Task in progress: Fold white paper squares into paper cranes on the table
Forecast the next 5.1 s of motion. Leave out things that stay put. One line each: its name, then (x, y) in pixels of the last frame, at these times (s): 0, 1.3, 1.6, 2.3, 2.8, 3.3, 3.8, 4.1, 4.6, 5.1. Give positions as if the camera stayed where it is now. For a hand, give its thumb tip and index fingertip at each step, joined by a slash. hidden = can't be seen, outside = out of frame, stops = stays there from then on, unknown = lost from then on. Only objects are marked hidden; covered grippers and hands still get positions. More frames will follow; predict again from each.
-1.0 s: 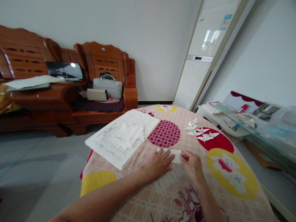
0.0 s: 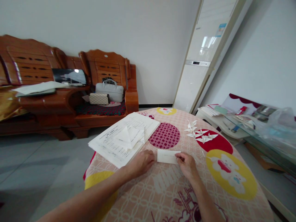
left hand: (154, 161)/(153, 164) (163, 161)/(170, 162) (163, 170)/(164, 171) unknown
right hand: (179, 158)/(175, 156) (183, 159)/(180, 157) (182, 166)/(172, 164) (179, 161)/(177, 164) (179, 158)/(180, 165) stops

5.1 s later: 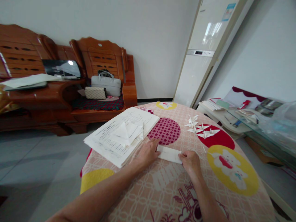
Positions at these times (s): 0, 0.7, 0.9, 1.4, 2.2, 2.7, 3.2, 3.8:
white paper square: (169, 155) (171, 155) (172, 155) (171, 154) (171, 154) (168, 154) (169, 154) (172, 144)
left hand: (158, 152)/(161, 142) (164, 161)/(173, 159) (164, 162)/(173, 160) (165, 162)/(171, 160) (164, 163)/(172, 160) (157, 161)/(162, 163) (153, 148)/(158, 146) (170, 143)/(169, 144)
right hand: (181, 154)/(181, 161) (181, 154)/(181, 160) (181, 153)/(181, 159) (175, 158)/(173, 160) (177, 156)/(174, 156) (175, 156)/(172, 157) (182, 149)/(181, 154) (187, 147)/(182, 140)

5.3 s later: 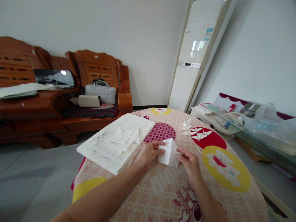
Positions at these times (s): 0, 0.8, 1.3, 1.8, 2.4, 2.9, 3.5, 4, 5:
white paper square: (169, 153) (171, 155) (170, 156) (170, 156) (170, 162) (169, 164) (170, 165) (171, 165) (167, 165)
left hand: (167, 151)/(164, 145) (171, 153)/(170, 148) (172, 153)/(170, 151) (171, 153)/(170, 152) (173, 155)/(173, 156) (173, 156)/(173, 158) (172, 159)/(173, 160) (172, 158)/(170, 159) (171, 153)/(168, 157)
right hand: (177, 155)/(178, 150) (177, 154)/(177, 150) (177, 154)/(175, 153) (176, 157)/(174, 157) (176, 159)/(174, 159) (175, 159)/(173, 162) (174, 163)/(171, 163) stops

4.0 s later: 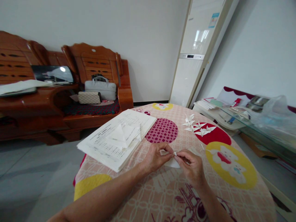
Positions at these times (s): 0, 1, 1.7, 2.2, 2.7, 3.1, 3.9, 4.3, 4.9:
left hand: (174, 154)/(172, 156) (173, 150)/(170, 154) (172, 149)/(169, 153) (169, 154)/(169, 150) (166, 157)/(167, 155) (165, 158)/(171, 158) (168, 172)/(174, 170) (167, 173)/(173, 172) (165, 174)/(175, 181)
right hand: (176, 158)/(175, 159) (175, 159)/(175, 160) (175, 158)/(174, 163) (177, 156)/(177, 161) (177, 158)/(179, 166) (180, 159)/(176, 159) (185, 166)/(177, 167) (181, 161)/(174, 158) (172, 158)/(169, 157)

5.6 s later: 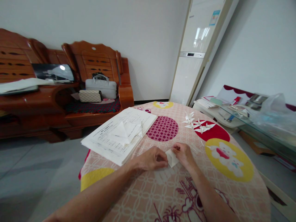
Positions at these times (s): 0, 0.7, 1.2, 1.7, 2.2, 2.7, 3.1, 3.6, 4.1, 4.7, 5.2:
left hand: (165, 163)/(168, 165) (167, 151)/(165, 153) (166, 148)/(168, 150) (167, 156)/(170, 160) (169, 166)/(171, 160) (168, 163)/(170, 160) (170, 163)/(169, 164) (168, 159)/(168, 161) (167, 157)/(167, 159) stops
right hand: (173, 149)/(172, 151) (173, 148)/(172, 148) (174, 154)/(178, 159) (175, 156)/(171, 158) (177, 163)/(172, 162) (176, 164)/(172, 163) (175, 162)/(173, 167) stops

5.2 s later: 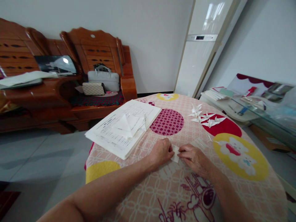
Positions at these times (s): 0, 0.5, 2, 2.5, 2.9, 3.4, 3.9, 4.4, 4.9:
white paper square: (175, 154) (175, 154) (176, 157) (170, 152) (169, 151) (168, 151) (169, 150) (169, 150) (171, 152)
left hand: (171, 151)/(171, 153) (172, 152)/(171, 154) (174, 151)/(172, 153) (165, 151)/(167, 151) (163, 151)/(167, 151) (162, 150)/(167, 151) (162, 148)/(168, 143) (166, 154)/(171, 141) (165, 156)/(171, 138)
right hand: (182, 158)/(178, 162) (182, 156)/(177, 160) (180, 152)/(174, 149) (175, 153)/(173, 152) (173, 153)/(172, 152) (170, 153)/(170, 151) (168, 152)/(169, 150) (172, 154)/(169, 151) (177, 155)/(173, 153)

